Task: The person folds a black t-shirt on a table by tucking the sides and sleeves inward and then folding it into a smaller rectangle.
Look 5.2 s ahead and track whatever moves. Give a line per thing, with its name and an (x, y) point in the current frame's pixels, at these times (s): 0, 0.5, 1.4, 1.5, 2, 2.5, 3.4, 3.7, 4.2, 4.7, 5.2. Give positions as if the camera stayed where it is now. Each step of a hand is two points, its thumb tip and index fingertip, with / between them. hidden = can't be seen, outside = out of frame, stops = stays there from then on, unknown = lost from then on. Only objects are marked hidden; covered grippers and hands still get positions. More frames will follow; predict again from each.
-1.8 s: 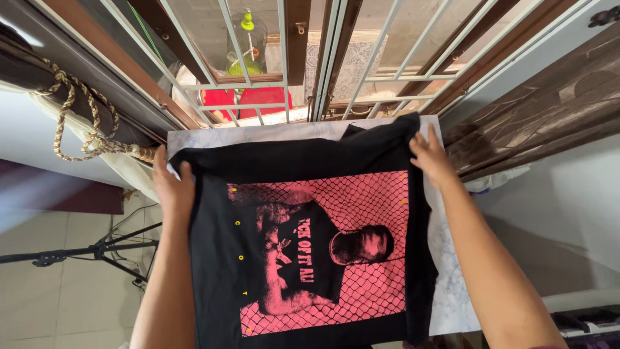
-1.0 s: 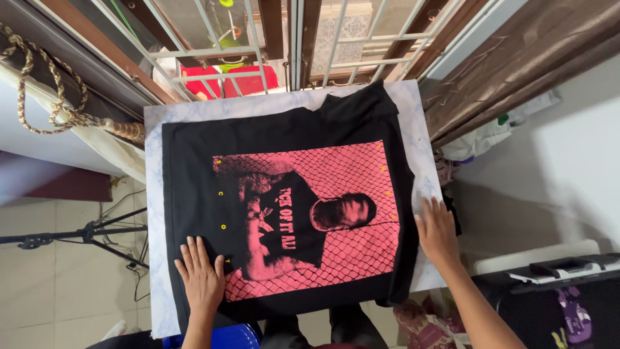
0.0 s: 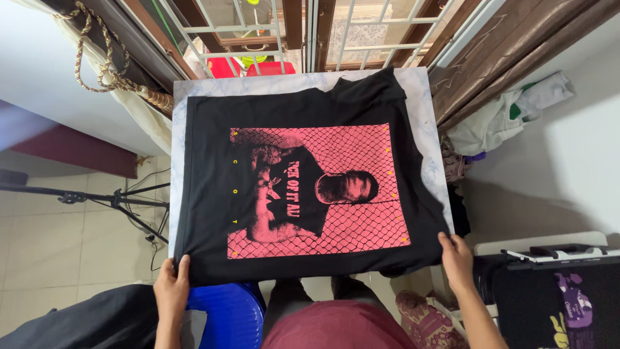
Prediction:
black t-shirt with pink portrait print: (302, 186) (303, 190) (305, 189) (304, 187) (302, 177) (301, 181) (298, 170) (297, 169) (298, 179) (297, 169) (299, 175)
left hand: (187, 260)/(182, 265) (213, 255)/(195, 244) (256, 210)/(243, 197) (251, 193)/(240, 180) (214, 115)/(212, 100) (214, 109)/(213, 92) (202, 102)/(197, 98) (213, 115)/(193, 92) (225, 120)/(214, 103) (222, 113)/(209, 95) (223, 111)/(210, 95)
right hand: (441, 234)/(440, 239) (436, 250)/(444, 244) (411, 169)/(415, 163) (404, 151)/(410, 145) (383, 77)/(385, 68) (372, 96)/(372, 83) (377, 79)/(382, 71) (364, 105)/(372, 96) (364, 123)/(378, 106) (364, 109)/(375, 95) (364, 104)/(377, 91)

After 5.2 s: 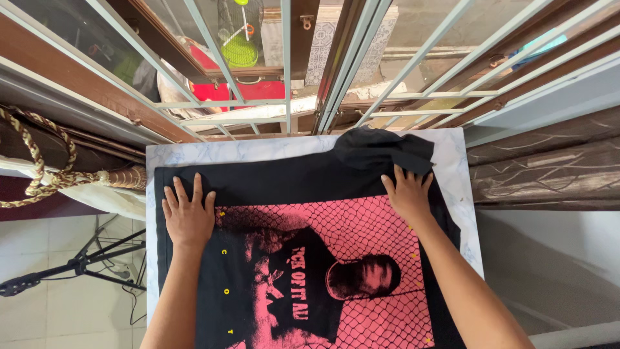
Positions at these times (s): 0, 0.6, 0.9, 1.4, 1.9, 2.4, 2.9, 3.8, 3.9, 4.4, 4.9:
black t-shirt with pink portrait print: (310, 274) (308, 258) (307, 259) (307, 263) (307, 259) (318, 268) (317, 270) (314, 278) stops
left hand: (214, 194)/(196, 174) (212, 181)/(191, 162) (304, 234)/(302, 211) (187, 255)/(155, 242) (298, 294)/(285, 268) (325, 327)/(315, 299) outside outside outside outside outside
right hand: (384, 178)/(398, 160) (382, 161)/(395, 140) (332, 216)/(337, 195) (444, 209)/(465, 189) (380, 284)/(376, 259) (392, 315)/(388, 292) (479, 311)/(496, 290) outside/(372, 334) outside/(371, 332) outside/(404, 329) outside/(408, 336)

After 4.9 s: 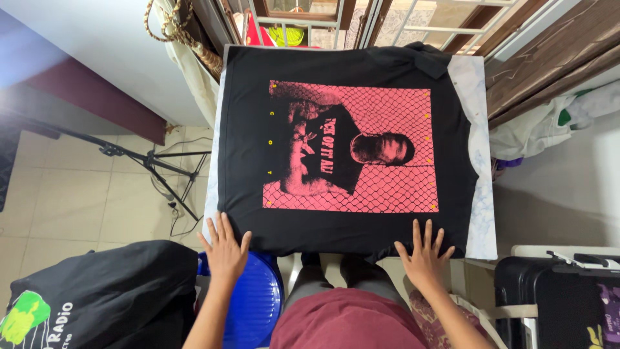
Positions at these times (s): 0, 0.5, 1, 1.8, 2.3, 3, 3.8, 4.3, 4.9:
left hand: (252, 234)/(227, 212) (344, 207)/(342, 181) (249, 198)/(229, 181) (220, 185)/(196, 172) (296, 155)/(287, 132) (325, 170)/(318, 147) (342, 223)/(340, 196) (240, 243)/(219, 223) (236, 250)/(226, 248)
right hand: (395, 246)/(417, 221) (366, 236)/(370, 205) (363, 233)/(368, 202) (364, 232)/(369, 203) (364, 226)/(368, 203) (344, 165)/(344, 140) (343, 224)/(346, 198) (469, 252)/(494, 239) (348, 268)/(347, 244)

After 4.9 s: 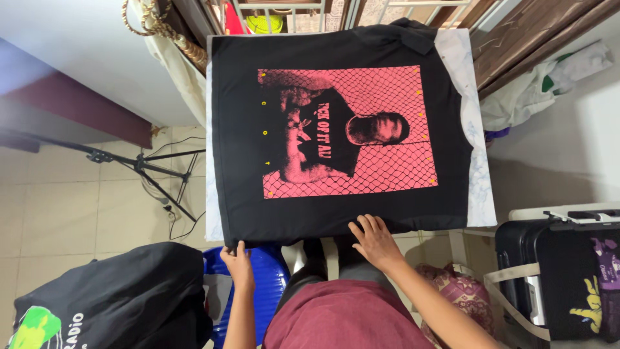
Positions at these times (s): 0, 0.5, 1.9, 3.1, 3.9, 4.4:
black t-shirt with pink portrait print: (334, 131) (336, 131) (338, 131) (336, 132) (334, 114) (330, 110)
left hand: (241, 243)/(231, 242) (234, 252)/(226, 245) (229, 262)/(234, 245) (204, 221)/(211, 215) (217, 143)/(213, 148) (219, 142)/(209, 143)
right hand: (354, 246)/(351, 223) (364, 235)/(351, 221) (459, 230)/(464, 236) (494, 215)/(487, 207) (468, 141)/(461, 138) (368, 165)/(375, 149)

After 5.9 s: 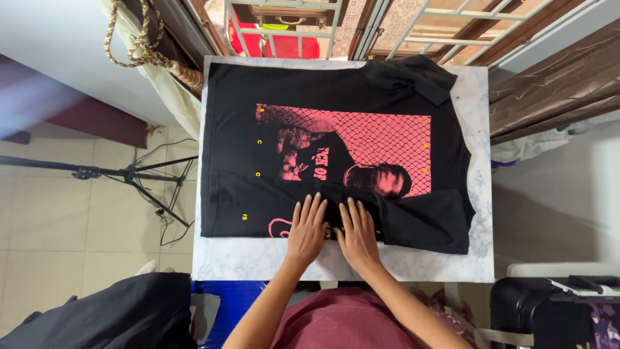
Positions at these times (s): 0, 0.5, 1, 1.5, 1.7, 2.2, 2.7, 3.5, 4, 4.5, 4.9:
left hand: (327, 223)/(323, 198) (243, 222)/(221, 205) (232, 188)/(231, 170) (215, 187)/(205, 182) (216, 189)/(204, 186) (205, 190)/(197, 194) (212, 200)/(206, 207) (245, 217)/(232, 204) (275, 236)/(263, 213) (271, 234)/(247, 214) (271, 230)/(230, 207)
right hand: (336, 229)/(342, 204) (336, 235)/(349, 206) (380, 217)/(385, 201) (447, 197)/(459, 201) (449, 198)/(458, 201) (457, 197)/(463, 197) (330, 251)/(328, 226) (319, 265)/(321, 237) (319, 266)/(319, 238) (319, 264)/(318, 237) (333, 240)/(341, 211)

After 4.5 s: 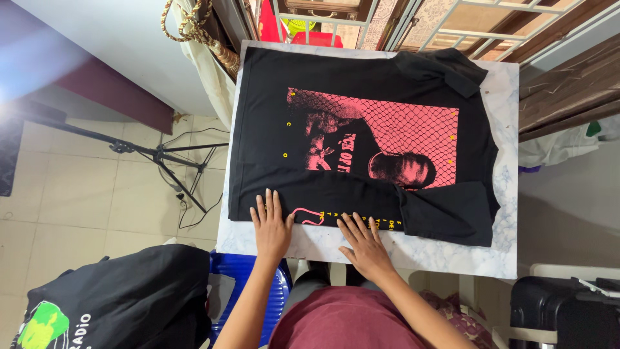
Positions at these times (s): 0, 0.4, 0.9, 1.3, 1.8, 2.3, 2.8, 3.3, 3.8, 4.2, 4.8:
left hand: (294, 215)/(272, 192) (294, 210)/(256, 185) (256, 169)/(252, 153) (243, 159)/(236, 157) (340, 201)/(337, 174) (261, 183)/(239, 165) (295, 192)/(278, 170) (395, 233)/(388, 226) (401, 218)/(392, 219) (406, 211)/(395, 206) (403, 146)/(409, 141)
right hand: (339, 248)/(341, 221) (355, 225)/(366, 196) (360, 206)/(372, 181) (358, 211)/(366, 181) (358, 211)/(365, 182) (357, 212)/(366, 182) (402, 247)/(408, 228) (473, 241)/(482, 242) (488, 239)/(490, 240) (470, 241)/(467, 244) (498, 159)/(488, 161)

